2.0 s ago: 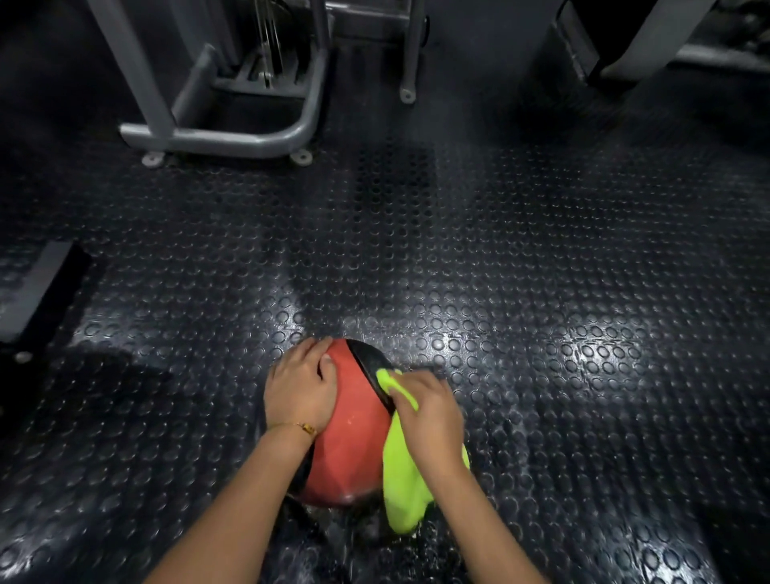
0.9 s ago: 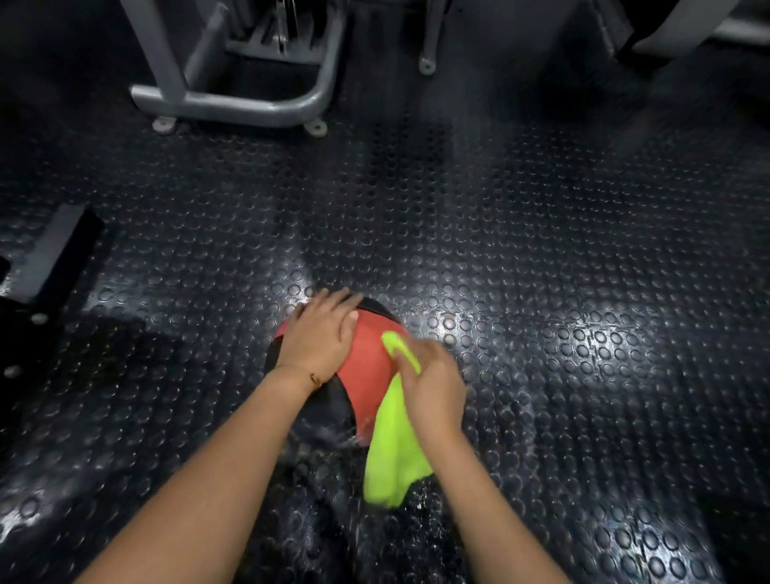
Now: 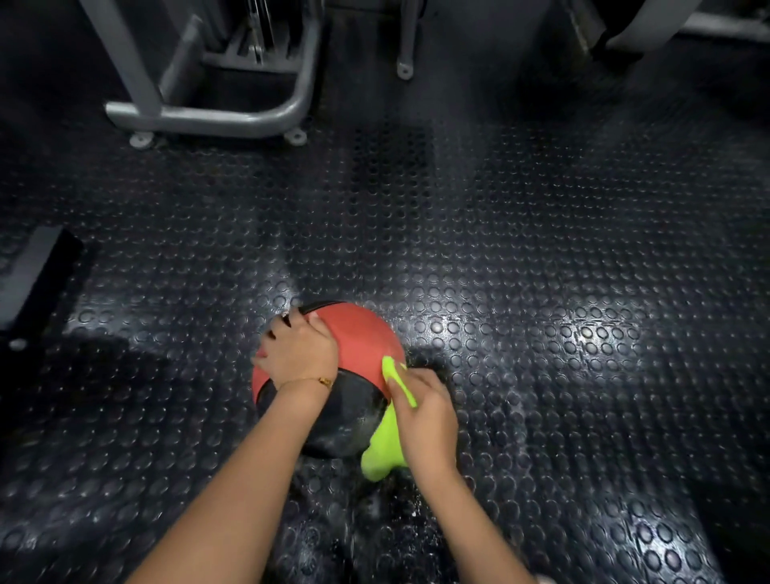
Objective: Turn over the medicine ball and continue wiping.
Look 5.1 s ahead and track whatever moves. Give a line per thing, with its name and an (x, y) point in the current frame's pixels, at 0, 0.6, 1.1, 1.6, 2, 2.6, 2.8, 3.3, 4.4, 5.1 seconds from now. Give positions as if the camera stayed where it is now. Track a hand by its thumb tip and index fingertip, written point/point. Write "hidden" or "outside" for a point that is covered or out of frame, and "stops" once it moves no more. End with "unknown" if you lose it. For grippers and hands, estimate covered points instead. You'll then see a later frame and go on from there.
red and black medicine ball: (331, 379) (346, 381) (343, 387) (339, 380) (332, 378) (333, 378) (332, 379) (331, 380) (330, 378) (329, 363)
neon green cloth: (392, 421) (404, 412) (401, 446) (400, 418) (387, 413) (394, 409) (399, 396) (379, 405) (397, 397) (390, 411)
left hand: (307, 316)/(291, 307) (356, 323)/(333, 326) (350, 346)/(352, 326) (331, 331)/(321, 313) (319, 330)/(302, 314) (323, 329)/(304, 312) (319, 335)/(302, 316) (312, 336)/(305, 311) (320, 334)/(313, 307) (338, 315)/(338, 294)
right hand: (392, 377)/(394, 365) (401, 356)/(404, 350) (412, 393)/(413, 381) (413, 357)/(414, 352) (391, 365)/(394, 353) (392, 354)/(393, 343) (396, 329)/(403, 328) (358, 356)/(358, 339) (392, 340)/(393, 331) (400, 351)/(399, 343)

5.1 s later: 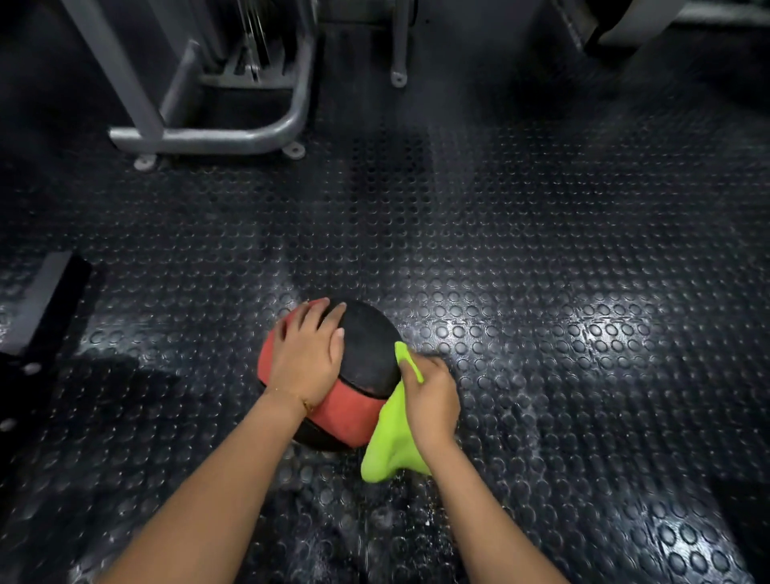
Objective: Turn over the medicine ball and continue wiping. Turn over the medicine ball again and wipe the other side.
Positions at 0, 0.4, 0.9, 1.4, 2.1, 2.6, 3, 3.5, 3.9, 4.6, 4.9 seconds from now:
red and black medicine ball: (333, 374) (331, 378) (334, 364) (334, 364) (328, 369) (328, 362) (320, 361) (340, 369) (335, 367) (389, 391) (381, 391)
neon green cloth: (397, 420) (402, 419) (393, 397) (400, 391) (397, 412) (394, 414) (382, 410) (387, 453) (380, 452) (440, 393) (423, 402)
left hand: (341, 326)/(340, 305) (330, 333)/(328, 312) (328, 310)/(319, 296) (325, 303)/(318, 290) (302, 313)/(289, 299) (296, 303)/(287, 295) (275, 307)/(261, 311) (358, 317)/(348, 295) (333, 291)/(304, 294) (371, 339)/(354, 316) (342, 332)/(338, 308)
right hand: (404, 359)/(403, 351) (406, 370)/(406, 359) (387, 348)/(388, 330) (396, 339)/(400, 330) (403, 368)/(402, 361) (405, 354)/(405, 351) (397, 353)/(398, 347) (402, 400)/(402, 387) (413, 372)/(370, 385) (399, 326)/(418, 324) (404, 397)/(399, 368)

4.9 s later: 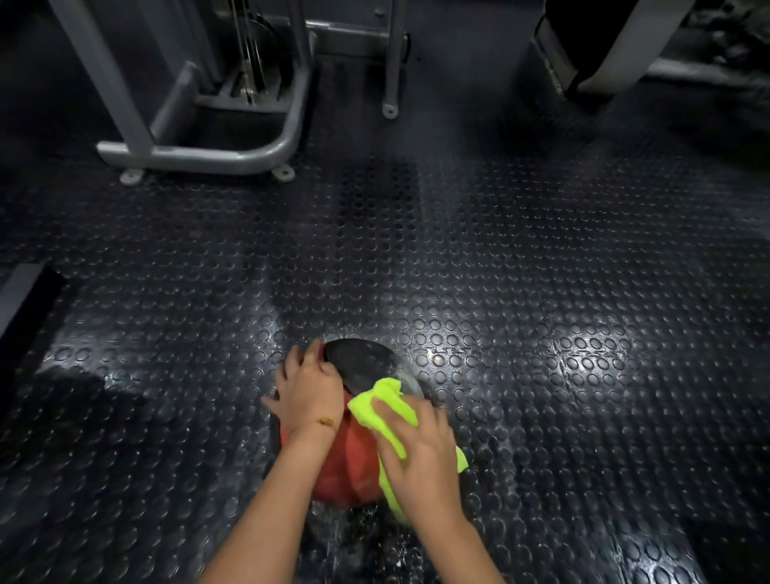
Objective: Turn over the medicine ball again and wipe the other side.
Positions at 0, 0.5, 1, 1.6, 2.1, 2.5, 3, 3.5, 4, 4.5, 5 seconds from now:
red and black medicine ball: (354, 423) (338, 419) (338, 428) (340, 444) (333, 438) (334, 443) (338, 431) (340, 422) (333, 422) stops
neon green cloth: (395, 437) (380, 443) (394, 449) (390, 413) (377, 409) (374, 429) (391, 422) (388, 441) (387, 428) (381, 441) (401, 419)
left hand: (317, 360)/(315, 334) (305, 354)/(306, 339) (309, 368)/(306, 348) (310, 399)/(306, 369) (293, 372)/(304, 356) (277, 393)/(281, 376) (286, 363)/(291, 359) (331, 355)/(340, 337) (319, 360)/(328, 337) (318, 357)/(328, 336) (318, 369)/(326, 344)
right hand: (375, 432)/(372, 400) (353, 425)/(359, 410) (361, 399)/(374, 385) (351, 354)/(364, 343) (333, 361)/(343, 349) (332, 403)/(338, 385) (368, 372)/(377, 358) (369, 391)/(376, 379) (360, 371)/(366, 362) (352, 404)/(355, 386) (363, 356)/(374, 348)

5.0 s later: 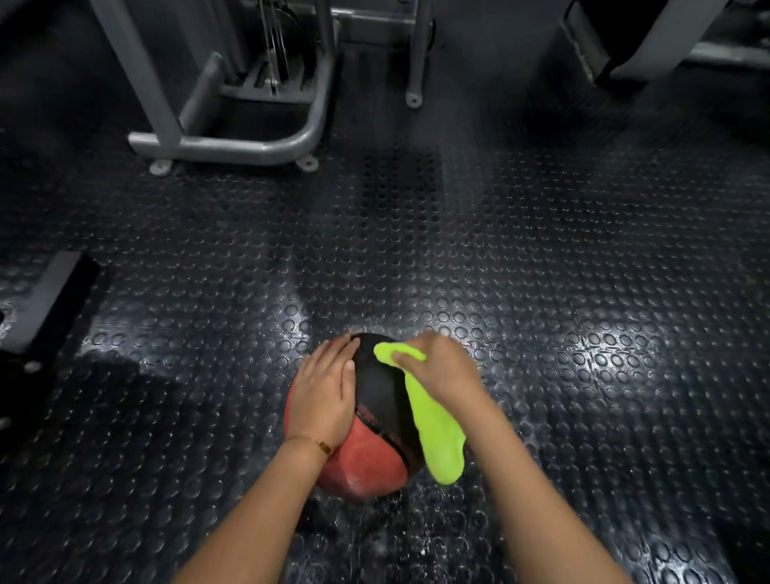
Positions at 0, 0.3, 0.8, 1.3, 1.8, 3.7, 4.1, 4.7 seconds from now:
red and black medicine ball: (365, 414) (368, 410) (376, 414) (363, 400) (362, 392) (361, 393) (404, 401) (368, 401)
neon green cloth: (431, 412) (426, 406) (439, 394) (425, 404) (422, 416) (425, 435) (471, 448) (422, 399)
left hand: (351, 360)/(356, 336) (350, 343)/(356, 326) (368, 359)/(375, 329) (359, 337)/(360, 316) (366, 327)/(358, 309) (318, 315)/(304, 319) (367, 331)/(354, 338) (340, 333)/(334, 323)
right hand: (393, 348)/(404, 340) (391, 361)/(400, 350) (409, 342)/(416, 331) (411, 342)/(420, 336) (416, 363)/(424, 356) (440, 373)/(436, 386) (482, 378)/(476, 401) (390, 333)/(404, 325)

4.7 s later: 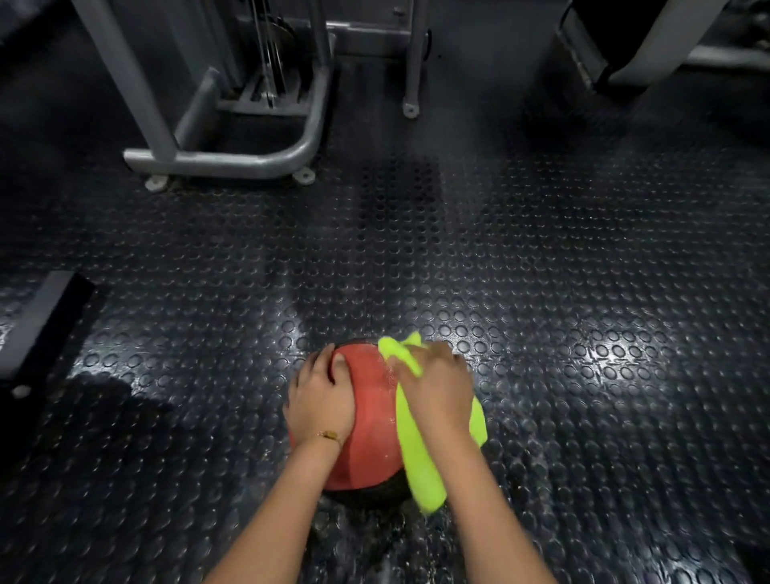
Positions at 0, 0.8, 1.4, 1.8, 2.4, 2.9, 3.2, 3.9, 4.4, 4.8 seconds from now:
red and black medicine ball: (367, 425) (374, 431) (383, 431) (365, 429) (371, 412) (369, 409) (366, 412) (367, 412) (363, 411) (369, 419)
neon green cloth: (423, 423) (433, 440) (437, 397) (413, 415) (414, 415) (409, 411) (412, 439) (406, 444) (416, 445) (421, 444)
left hand: (335, 353)/(330, 342) (353, 369)/(348, 348) (361, 367)/(355, 347) (331, 359)/(336, 341) (336, 341)/(343, 328) (332, 338)/(339, 325) (327, 344)/(335, 329) (325, 344)/(332, 328) (330, 344)/(337, 327) (338, 357)/(343, 336)
right hand: (388, 353)/(403, 344) (391, 379)/(403, 367) (392, 336)/(406, 336) (375, 342)/(386, 332) (379, 371)/(384, 353) (375, 371)/(376, 353) (379, 403)/(380, 383) (403, 394)/(411, 381) (409, 383)/(419, 373) (406, 372)/(417, 365)

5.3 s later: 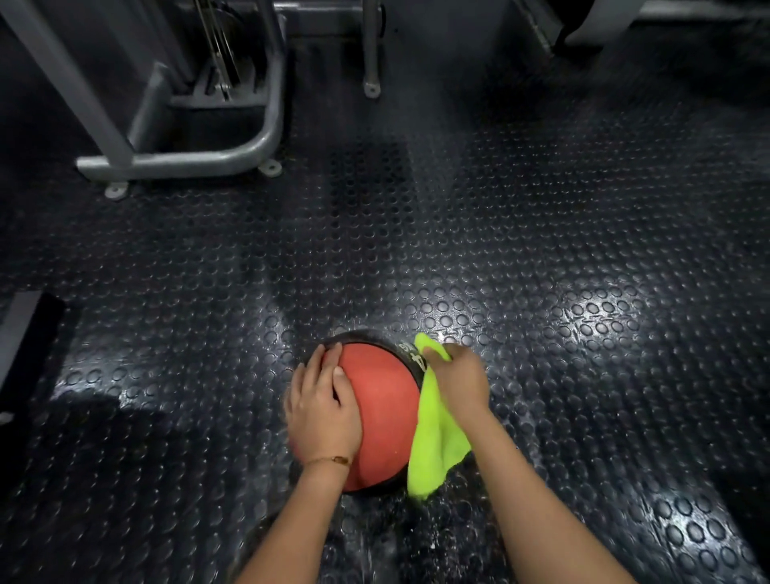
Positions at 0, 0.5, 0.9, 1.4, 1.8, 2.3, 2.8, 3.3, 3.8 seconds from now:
red and black medicine ball: (365, 412) (355, 409) (349, 410) (347, 415) (349, 419) (353, 420) stops
neon green cloth: (434, 419) (426, 424) (413, 424) (403, 431) (405, 434) (421, 412) (415, 404) (405, 406) (421, 399)
left hand: (338, 368)/(339, 343) (329, 347)/(332, 327) (325, 359)/(318, 334) (325, 370)/(319, 343) (329, 378)/(320, 349) (339, 381)/(329, 354) (343, 374)/(334, 347) (335, 367)/(324, 339) (339, 372)/(329, 343)
right hand: (425, 348)/(438, 352) (412, 357)/(421, 354) (400, 351)/(412, 349) (378, 371)/(385, 361) (385, 366)/(393, 362) (397, 341)/(409, 342) (378, 335)/(390, 330) (368, 339)/(379, 332) (387, 333)/(400, 329)

